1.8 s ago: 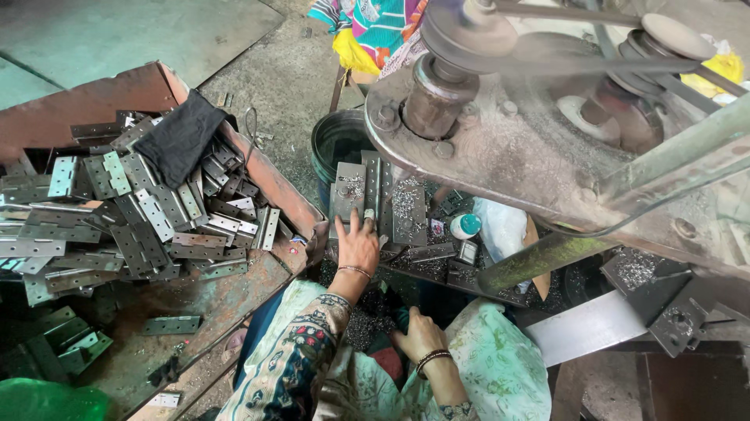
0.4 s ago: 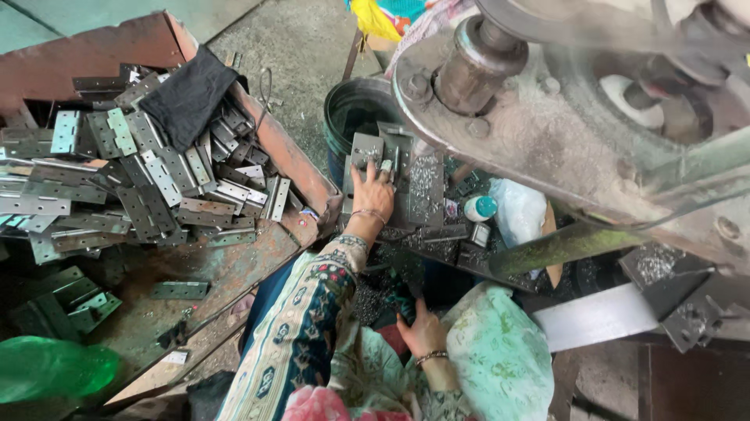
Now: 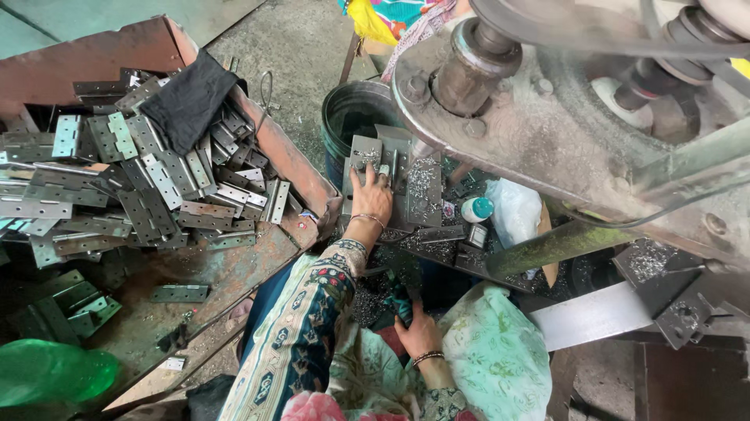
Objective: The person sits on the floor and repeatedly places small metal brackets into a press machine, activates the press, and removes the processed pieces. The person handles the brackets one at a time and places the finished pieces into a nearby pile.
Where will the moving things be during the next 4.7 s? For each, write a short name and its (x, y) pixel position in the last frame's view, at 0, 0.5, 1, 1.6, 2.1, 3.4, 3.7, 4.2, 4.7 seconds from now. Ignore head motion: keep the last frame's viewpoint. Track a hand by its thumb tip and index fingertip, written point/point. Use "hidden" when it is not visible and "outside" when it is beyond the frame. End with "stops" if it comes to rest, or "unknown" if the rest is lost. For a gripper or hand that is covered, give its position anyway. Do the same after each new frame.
steel butt hinge 1: (394, 165) (394, 154) (390, 158) (390, 215) (413, 242) (386, 195) (389, 188) (393, 181) (391, 165)
left hand: (386, 196)/(384, 186) (389, 180)/(387, 172) (385, 186)/(381, 177) (373, 252)/(374, 240) (388, 245)/(390, 232) (383, 220)/(381, 209) (383, 219)/(380, 207) (384, 208)/(385, 196) (384, 195)/(382, 189)
right hand: (397, 316)/(413, 301) (395, 314)/(413, 294) (400, 312)/(417, 293) (403, 313)/(419, 296) (429, 254)/(440, 242) (394, 319)/(413, 291) (398, 314)/(416, 285) (400, 318)/(416, 289) (398, 320)/(415, 296)

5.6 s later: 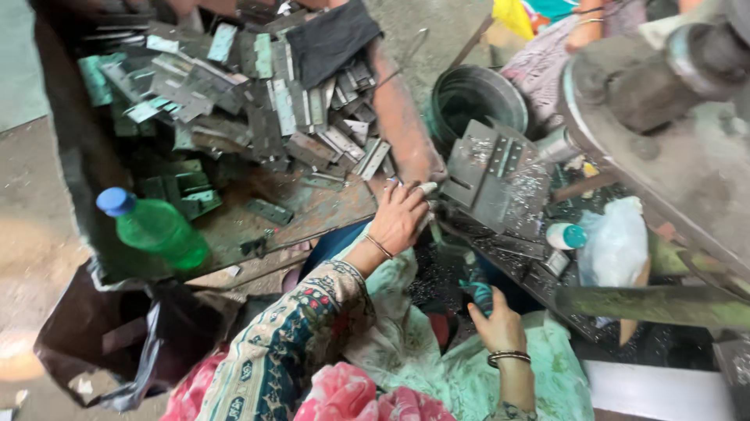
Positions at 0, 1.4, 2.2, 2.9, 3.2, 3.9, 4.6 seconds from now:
steel butt hinge 1: (505, 158) (505, 158) (505, 158) (505, 158) (513, 149) (515, 144) (512, 132)
steel butt hinge 2: (270, 212) (278, 185) (507, 199) (499, 204) (501, 188) (502, 181) (504, 167)
left hand: (419, 222)/(425, 209) (275, 201)/(277, 182) (481, 221)/(486, 197) (487, 229)/(482, 218) (483, 210)/(475, 208) (486, 211)/(479, 207) (488, 206)/(483, 201)

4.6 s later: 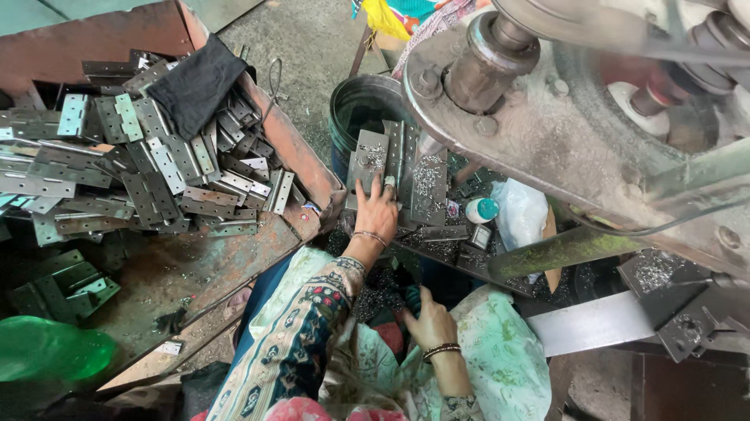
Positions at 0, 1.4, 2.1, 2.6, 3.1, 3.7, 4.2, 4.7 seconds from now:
steel butt hinge 2: (393, 171) (403, 146) (395, 216) (409, 242) (400, 219) (393, 190) (395, 189) (397, 178)
machine lever with teal-wrapped grip: (412, 299) (403, 304) (412, 313) (420, 321) (420, 321) (399, 308) (408, 305) (411, 303)
left hand: (393, 210)/(388, 206) (396, 178)/(397, 169) (380, 247)/(383, 232) (388, 245)/(390, 229) (380, 224)/(384, 199) (393, 219)/(388, 213) (393, 218)/(387, 211) (393, 209)/(390, 196)
right hand: (404, 312)/(423, 290) (396, 319)/(415, 298) (403, 317)/(423, 292) (415, 276)/(432, 255) (418, 245)/(418, 224) (394, 312)/(413, 294) (402, 312)/(421, 289) (401, 315)/(420, 293)

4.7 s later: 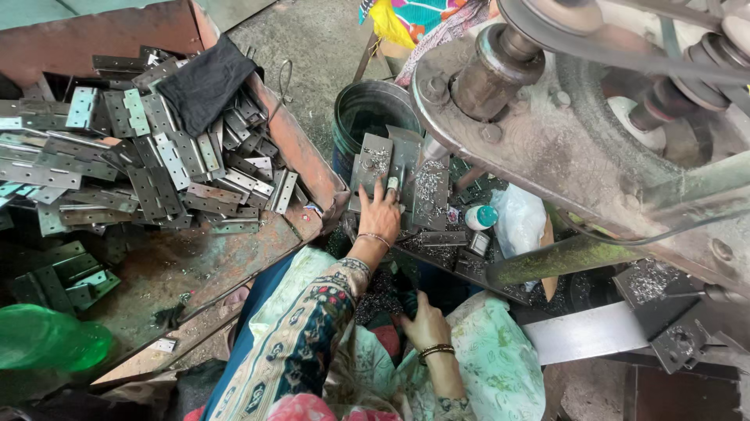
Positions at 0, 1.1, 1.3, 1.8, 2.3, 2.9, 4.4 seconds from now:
steel butt hinge 2: (401, 181) (402, 162) (403, 159) (401, 167) (401, 167) (401, 167) (408, 152)
steel butt hinge 3: (212, 199) (212, 199) (212, 199) (212, 199) (227, 204) (223, 201) (403, 190)
left hand: (396, 212)/(394, 199) (396, 195)/(393, 188) (394, 195)/(392, 186) (316, 240)/(315, 227) (234, 206)/(235, 192) (218, 236)/(226, 210) (392, 220)/(390, 211)
right hand: (400, 317)/(419, 296) (396, 313)/(413, 292) (388, 319)/(406, 304) (407, 312)/(423, 289) (407, 312)/(423, 289) (402, 313)/(418, 290) (397, 318)/(417, 298)

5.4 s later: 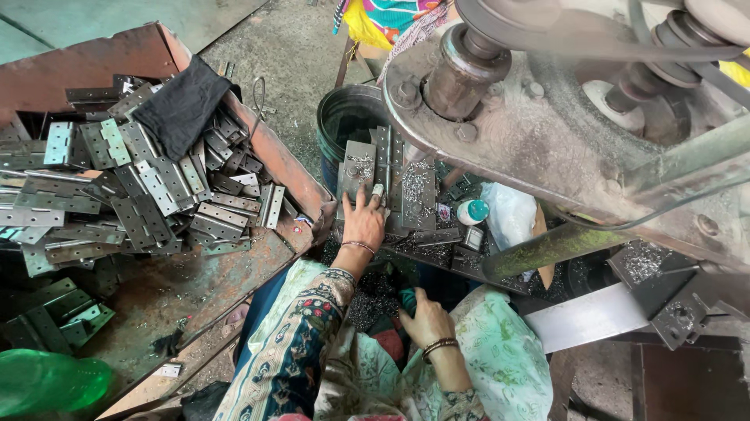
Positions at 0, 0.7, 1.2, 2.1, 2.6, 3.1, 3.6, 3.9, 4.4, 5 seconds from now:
steel butt hinge 3: (386, 181) (387, 179) (387, 174) (384, 163) (385, 184) (389, 236) (429, 230) (391, 226) (388, 201) (386, 190)
machine lever with teal-wrapped grip: (408, 301) (406, 308) (406, 305) (395, 315) (405, 312) (407, 315) (413, 324) (413, 324) (403, 305) (404, 310)
left hand: (381, 216)/(379, 208) (380, 219)/(378, 209) (379, 208)/(379, 195) (384, 190)/(382, 184) (378, 215)/(376, 206) (374, 262)/(377, 246) (386, 235)/(398, 219) (370, 230)/(366, 211) (384, 232)/(383, 225) (381, 221)/(378, 212)
right hand: (400, 312)/(418, 290) (396, 318)/(414, 299) (398, 316)/(415, 296) (390, 322)/(408, 306) (395, 322)/(412, 305) (399, 327)/(417, 306) (441, 244)/(447, 236) (404, 251)/(407, 241) (398, 318)/(411, 285) (397, 324)/(415, 295)

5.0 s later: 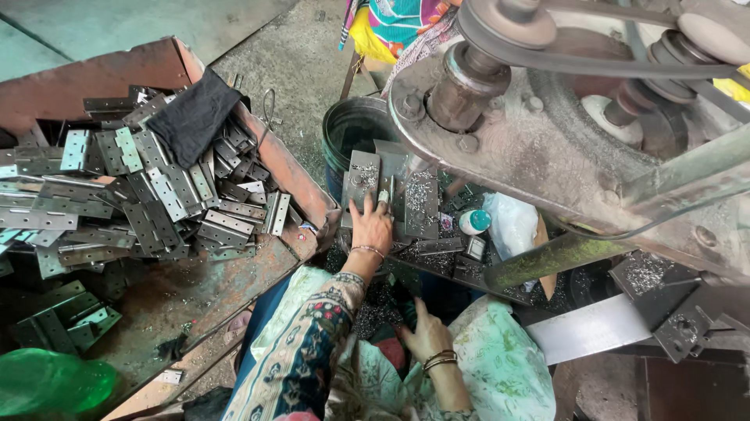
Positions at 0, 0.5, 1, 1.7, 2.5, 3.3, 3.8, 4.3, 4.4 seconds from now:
steel butt hinge 3: (390, 195) (392, 190) (394, 185) (394, 174) (388, 174) stops
steel butt hinge 4: (150, 227) (150, 227) (150, 227) (150, 227) (150, 227) (158, 219) (177, 241) (385, 220) (389, 221)
left hand: (385, 226)/(383, 217) (386, 215)/(386, 208) (389, 225)/(385, 217) (390, 215)/(387, 207) (299, 248)/(297, 233) (173, 240)/(157, 219) (207, 259)/(167, 255) (394, 260)/(395, 238) (394, 259)/(399, 240)

